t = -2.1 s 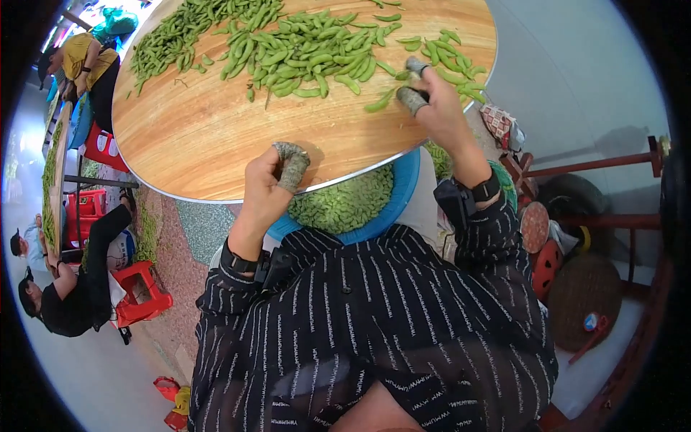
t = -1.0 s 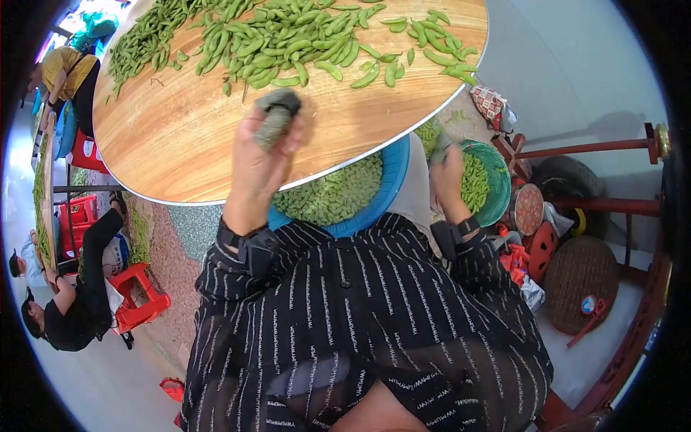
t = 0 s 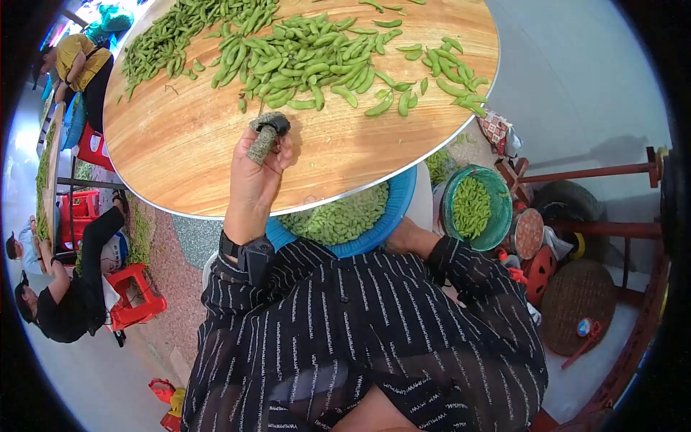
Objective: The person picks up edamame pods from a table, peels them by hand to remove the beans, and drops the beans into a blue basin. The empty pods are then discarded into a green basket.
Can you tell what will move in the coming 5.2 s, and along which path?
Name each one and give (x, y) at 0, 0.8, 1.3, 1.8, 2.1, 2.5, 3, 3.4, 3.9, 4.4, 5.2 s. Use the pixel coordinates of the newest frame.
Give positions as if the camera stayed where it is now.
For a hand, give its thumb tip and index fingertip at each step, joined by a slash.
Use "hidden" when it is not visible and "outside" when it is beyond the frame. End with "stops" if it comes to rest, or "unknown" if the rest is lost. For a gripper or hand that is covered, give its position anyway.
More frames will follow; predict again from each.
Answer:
small black peeling tool: (280, 124) (278, 125) (277, 123) (275, 123) (279, 124) (276, 125) (278, 124) (278, 124) (277, 124) (280, 125) (437, 122)
left hand: (265, 130)/(275, 118) (266, 128)/(274, 119) (267, 126)/(276, 118) (265, 129)/(276, 121) (267, 127)/(278, 120) (264, 128)/(273, 120) (266, 126)/(276, 120) (267, 127)/(274, 119) (267, 127)/(275, 119) (267, 128)/(276, 120) (395, 92)/(394, 71)
right hand: (375, 236)/(363, 225) (364, 235)/(353, 221) (369, 231)/(359, 217) (379, 228)/(368, 217) (435, 209)/(436, 203) (416, 89)/(411, 82) (406, 89)/(403, 78) (423, 75)/(417, 64) (406, 78)/(407, 64) (403, 84)/(406, 67) (448, 117)/(434, 103)

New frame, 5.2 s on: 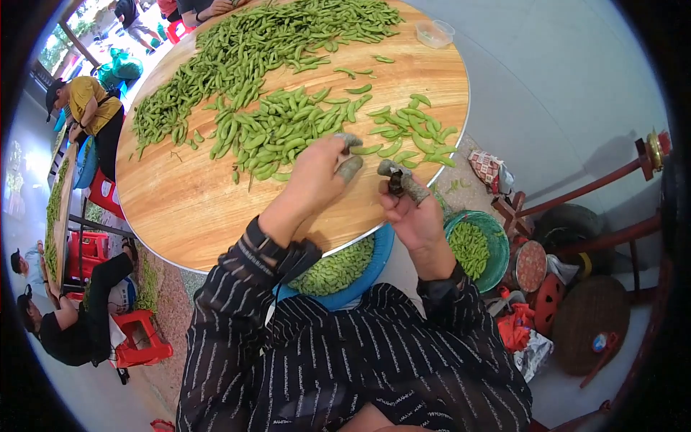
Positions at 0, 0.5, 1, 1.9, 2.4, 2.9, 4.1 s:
green edamame pod: (366, 149) (361, 155) (307, 221) (298, 220) (300, 219) (303, 225) (331, 216)
left hand: (355, 162)/(354, 143) (347, 176)/(343, 167) (299, 249)/(290, 226) (299, 246)/(282, 228) (296, 243)/(288, 233) (295, 235)/(297, 235) (328, 303)/(328, 303)
right hand: (404, 177)/(391, 166) (392, 202)/(381, 191) (307, 238)/(301, 234) (301, 239)/(294, 236) (305, 238)/(297, 231) (306, 245)/(302, 241) (336, 235)/(330, 234)

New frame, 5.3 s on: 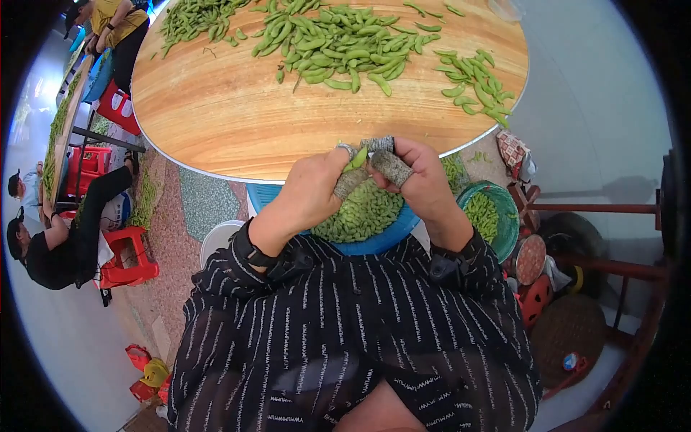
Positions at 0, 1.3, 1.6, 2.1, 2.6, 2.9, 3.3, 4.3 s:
green edamame pod: (356, 160) (358, 162) (361, 167) (351, 168) (359, 174) (352, 175) (354, 188) (355, 189)
left hand: (351, 180)/(349, 161) (344, 191)/(352, 158) (342, 185)/(351, 164) (354, 184)/(348, 168) (341, 194)/(343, 174) (359, 193)/(357, 182) (344, 193)/(345, 175) (339, 199)/(345, 186)
right hand: (375, 161)/(369, 164) (371, 167)/(364, 166) (372, 172)/(367, 174) (370, 172)/(363, 171) (372, 182)/(366, 182) (361, 182)/(359, 178) (367, 194)/(363, 187) (373, 196)/(371, 189)

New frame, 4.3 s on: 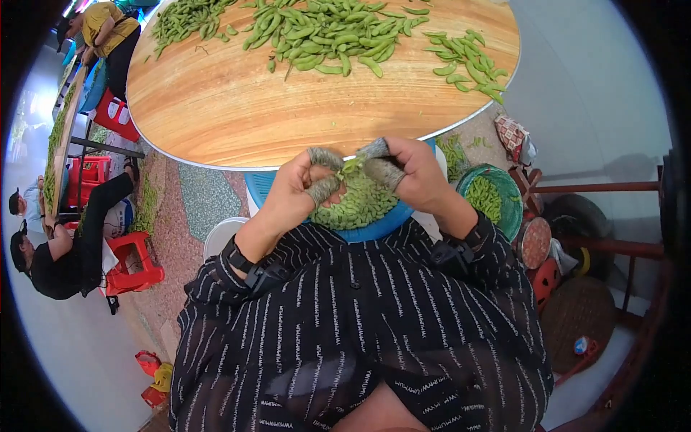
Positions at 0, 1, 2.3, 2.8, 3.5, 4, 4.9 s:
left hand: (335, 180)/(340, 166) (320, 113)/(333, 95) (258, 99)/(264, 88) (259, 100)/(266, 88) unknown
right hand: (369, 173)/(367, 166) (335, 133)/(328, 104) (368, 157)/(362, 156) (393, 190)/(384, 185) (372, 204)/(363, 195) (335, 181)/(321, 175) (440, 45)/(442, 24)

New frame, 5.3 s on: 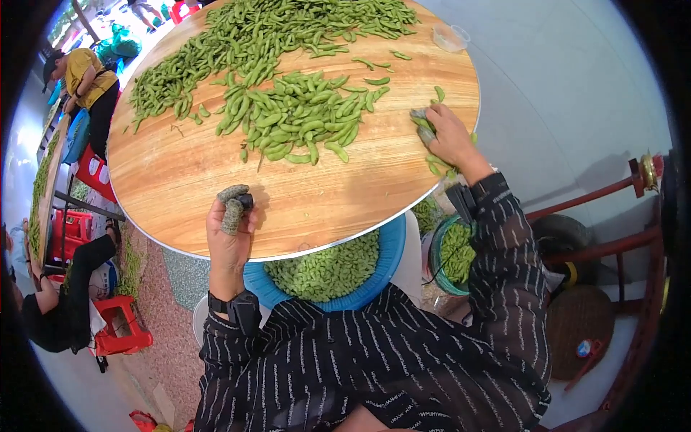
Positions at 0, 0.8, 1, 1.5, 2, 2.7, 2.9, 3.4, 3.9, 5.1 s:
pile of whole edamame pods: (298, 113) (298, 113) (298, 113) (292, 118) (294, 160) (272, 155) (272, 155) (275, 140) (269, 124) (269, 124)
left hand: (234, 203)/(240, 188) (235, 203)/(242, 190) (237, 203)/(243, 191) (234, 202)/(239, 191) (238, 203)/(242, 192) (239, 204)/(243, 197) (270, 216)/(272, 207) (276, 212)/(270, 200) (285, 217)/(281, 209) (278, 158)/(271, 146)
right hand: (427, 132)/(426, 115) (440, 115)/(437, 104) (475, 147)/(473, 130) (281, 92)/(287, 70) (249, 122)/(244, 99) (257, 228)/(253, 204) (285, 235)/(285, 215) (327, 149)/(323, 145) (291, 143)/(279, 144) (297, 141)/(286, 139)

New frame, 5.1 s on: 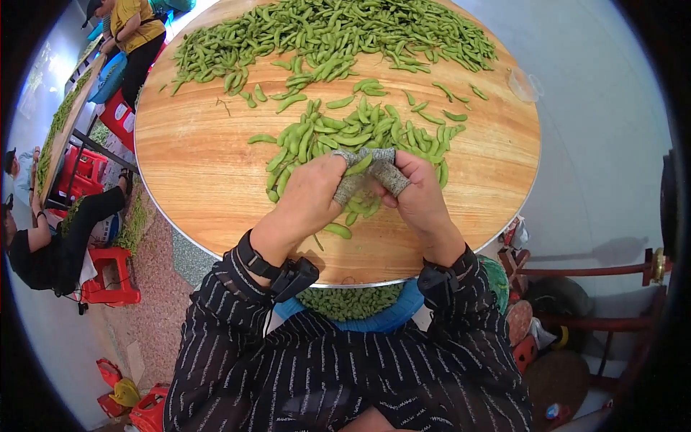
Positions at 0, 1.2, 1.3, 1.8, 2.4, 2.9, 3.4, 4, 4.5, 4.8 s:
green edamame pod: (358, 165) (365, 164) (366, 166) (368, 170) (353, 168) (359, 207) (364, 247) (493, 212) stops
left hand: (350, 184)/(347, 169) (360, 180)/(350, 176) (360, 174)/(353, 179) (371, 173)/(365, 179) (364, 176)/(362, 181) (350, 196)/(358, 187) (356, 256)/(370, 255) (356, 256)/(350, 241) (334, 238)/(320, 229) (310, 221)/(299, 214)
right hand: (378, 172)/(367, 166) (375, 179)/(368, 169) (376, 178)/(369, 168) (383, 166)/(377, 166) (378, 183)/(370, 171) (379, 217)/(377, 209) (388, 245)/(376, 230) (468, 226)/(470, 212) (476, 221)/(479, 206) (416, 254)/(407, 238)

